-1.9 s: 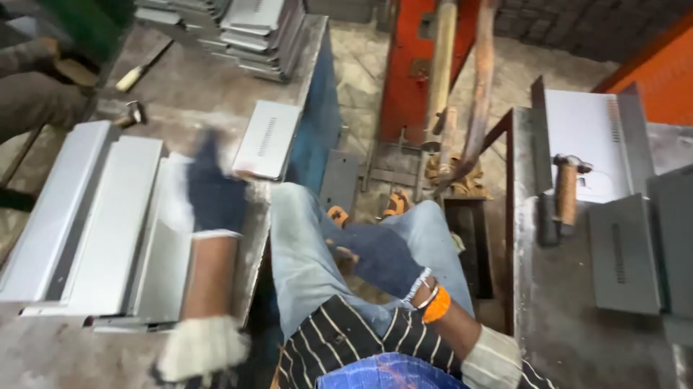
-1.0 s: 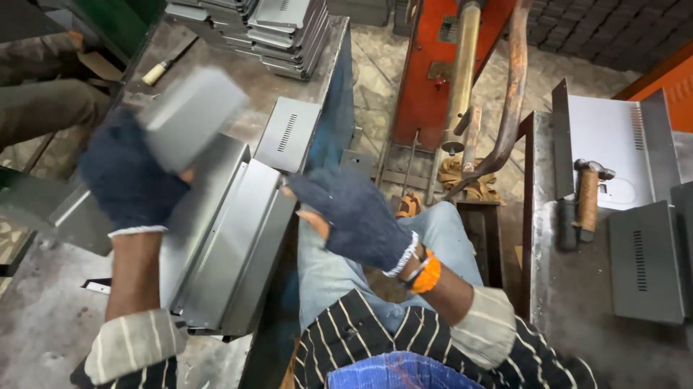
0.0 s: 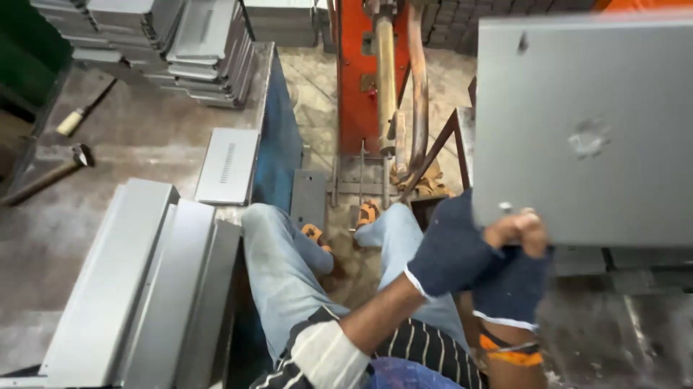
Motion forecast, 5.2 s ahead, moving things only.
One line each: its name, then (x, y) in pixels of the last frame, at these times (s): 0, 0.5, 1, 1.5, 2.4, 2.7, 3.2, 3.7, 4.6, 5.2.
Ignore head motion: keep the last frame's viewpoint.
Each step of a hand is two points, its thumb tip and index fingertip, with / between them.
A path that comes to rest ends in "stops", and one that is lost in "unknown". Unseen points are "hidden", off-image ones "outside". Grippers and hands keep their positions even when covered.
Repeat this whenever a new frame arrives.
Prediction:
large grey bent sheet-metal casing: (601, 130) (462, 137) (480, 154) (483, 156) (455, 144) (449, 140) (466, 101) (467, 84) (466, 100) (474, 110)
small grey vented panel: (227, 165) (227, 165) (232, 145) (248, 113) (356, 182) (356, 174) (373, 127) (381, 107) (397, 106) (412, 106)
left hand: (529, 219)/(515, 210) (392, 210)/(395, 210) (252, 151)/(234, 140) (210, 126)/(211, 118) (339, 169)/(364, 167) (358, 187)/(361, 176) (407, 215)/(357, 149) (413, 187)/(363, 129) (366, 168)/(351, 134) (382, 162)/(390, 152)
right hand: (536, 231)/(519, 245) (427, 222)/(421, 210) (433, 237)/(431, 229) (426, 251)/(426, 239) (422, 244)/(420, 218) (432, 217)/(430, 200) (440, 175)/(433, 165) (444, 146)/(435, 141) (450, 164)/(450, 154) (525, 170)/(506, 157)

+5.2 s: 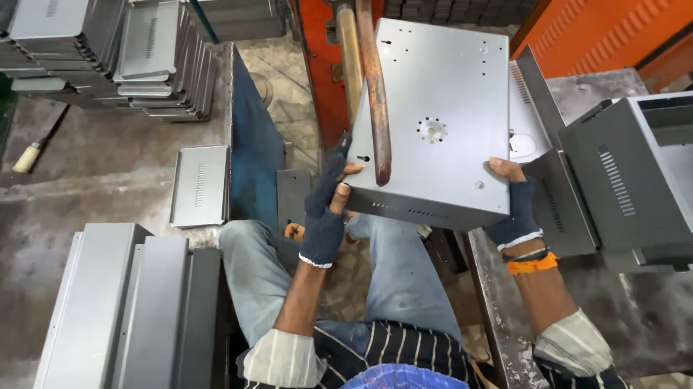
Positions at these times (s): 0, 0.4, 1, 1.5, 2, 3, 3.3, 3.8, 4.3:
large grey bent sheet-metal casing: (431, 117) (431, 111) (432, 108) (429, 102) (422, 100) (383, 125) (387, 129) (386, 128) (382, 123)
ball-peen hammer with wooden handle: hidden hidden hidden hidden hidden (518, 170) (476, 255) (384, 273) (378, 263)
left hand: (345, 184)/(355, 168) (350, 180)/(356, 165) (346, 180)/(357, 174) (349, 188)/(355, 174) (346, 184)/(352, 172) (346, 176)/(332, 167) (355, 178)/(345, 173) stops
right hand: (498, 164)/(477, 151) (497, 158)/(480, 158) (496, 156)/(479, 155) (497, 150)/(477, 145) (489, 141)/(472, 136) (504, 186)/(498, 194) (458, 249)/(466, 248) (391, 262)/(388, 235) (383, 259)/(375, 226)

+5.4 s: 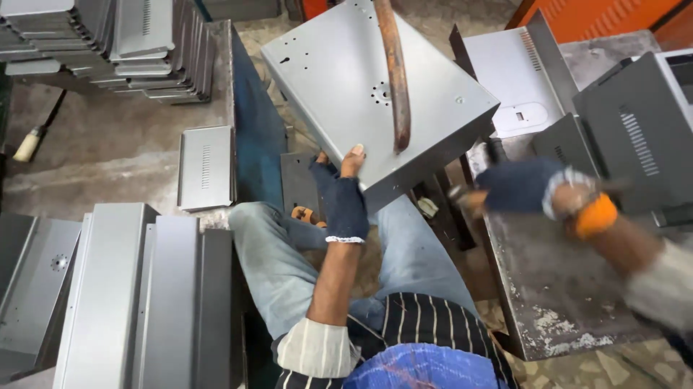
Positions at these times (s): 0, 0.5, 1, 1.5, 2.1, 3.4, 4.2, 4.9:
large grey bent sheet-metal casing: (379, 95) (402, 87) (441, 74) (450, 63) (436, 68) (360, 72) (442, 153) (497, 106)
small grey vented panel: hidden hidden hidden hidden hidden hidden (421, 183) (388, 166)
ball-peen hammer with wooden handle: (482, 197) (513, 119) hidden hidden hidden (553, 124) stops
left hand: (356, 151)/(332, 145) (353, 144)/(340, 131) (405, 174)/(355, 120) (418, 168)/(383, 123) (391, 176)/(344, 132) (303, 168)/(277, 133) (384, 132)/(352, 92) (399, 168)/(375, 122)
right hand: (456, 189)/(459, 175) (497, 132)/(500, 122) (500, 86)/(472, 84) (511, 72)/(492, 59) (491, 82)/(476, 55) (427, 94)/(433, 64) (414, 97)/(425, 112) (423, 107)/(445, 115)

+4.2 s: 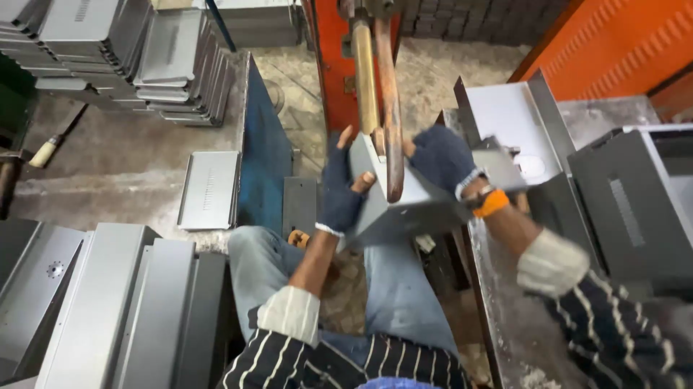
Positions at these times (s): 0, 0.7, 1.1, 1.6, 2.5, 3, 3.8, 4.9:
large grey bent sheet-metal casing: (428, 194) (478, 158) (476, 159) (469, 140) (456, 205) (344, 210) (279, 163) (288, 166)
small grey vented panel: (406, 221) (375, 203) (375, 207) (362, 187) (363, 250) (388, 259) (399, 180) (403, 181)
left hand: (373, 171)/(347, 132) (384, 206)/(366, 161) (379, 210)/(364, 167) (375, 184)/(354, 141) (291, 214)/(323, 193) (292, 226)/(293, 246) (356, 155)/(339, 164) (359, 163)/(346, 162)
right hand: (405, 141)/(416, 154) (411, 152)/(431, 160) (411, 163)/(425, 165) (409, 141)/(417, 141) (416, 182)/(432, 201) (495, 239)/(480, 221) (386, 210)/(404, 150) (393, 205)/(401, 161)

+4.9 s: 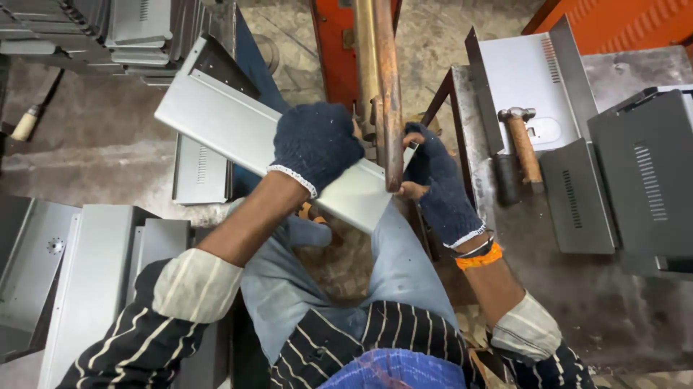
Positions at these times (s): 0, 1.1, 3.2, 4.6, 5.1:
large grey bent sheet-metal casing: (279, 140) (287, 111) outside hidden hidden
small grey vented panel: (407, 160) (412, 145) hidden hidden hidden
large grey bent sheet-metal casing: (89, 281) (89, 281) (89, 281) (84, 192) (577, 119)
left hand: (358, 140)/(343, 137) (369, 105)/(352, 105) (504, 273)/(484, 266) (165, 252)/(68, 251) (463, 221)/(457, 215)
right hand: (395, 188)/(405, 137) (415, 147)/(414, 118) outside (235, 248)/(243, 169) (486, 217)/(466, 214)

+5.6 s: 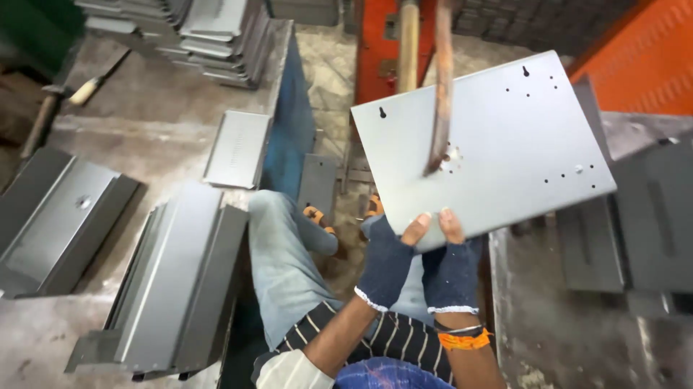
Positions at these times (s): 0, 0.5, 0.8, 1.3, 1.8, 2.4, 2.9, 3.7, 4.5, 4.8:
large grey bent sheet-metal casing: (482, 149) (447, 119) (436, 94) (478, 146) (490, 153) (481, 161) (487, 131) (507, 100) (515, 98) (493, 115)
small grey vented panel: (237, 149) (234, 147) (289, 115) (323, 218) (338, 202) (369, 194) (379, 160) (406, 115) (407, 116) hidden
left hand: (421, 220)/(421, 212) (266, 142)/(255, 133) (286, 135)/(276, 131) (349, 226)/(329, 201) (347, 211)/(360, 223) (352, 184)/(375, 198) (403, 226)/(367, 159) (423, 194)/(388, 120) (424, 201)/(393, 125) (389, 180)/(355, 134)
right hand: (449, 221)/(450, 204) (445, 185)/(447, 164) (431, 124)/(437, 110) (466, 214)/(473, 192) (455, 228)/(453, 215) (439, 251)/(445, 225) (448, 209)/(452, 189) (474, 151)/(470, 143) (477, 155)/(474, 141) (480, 183)/(477, 170)

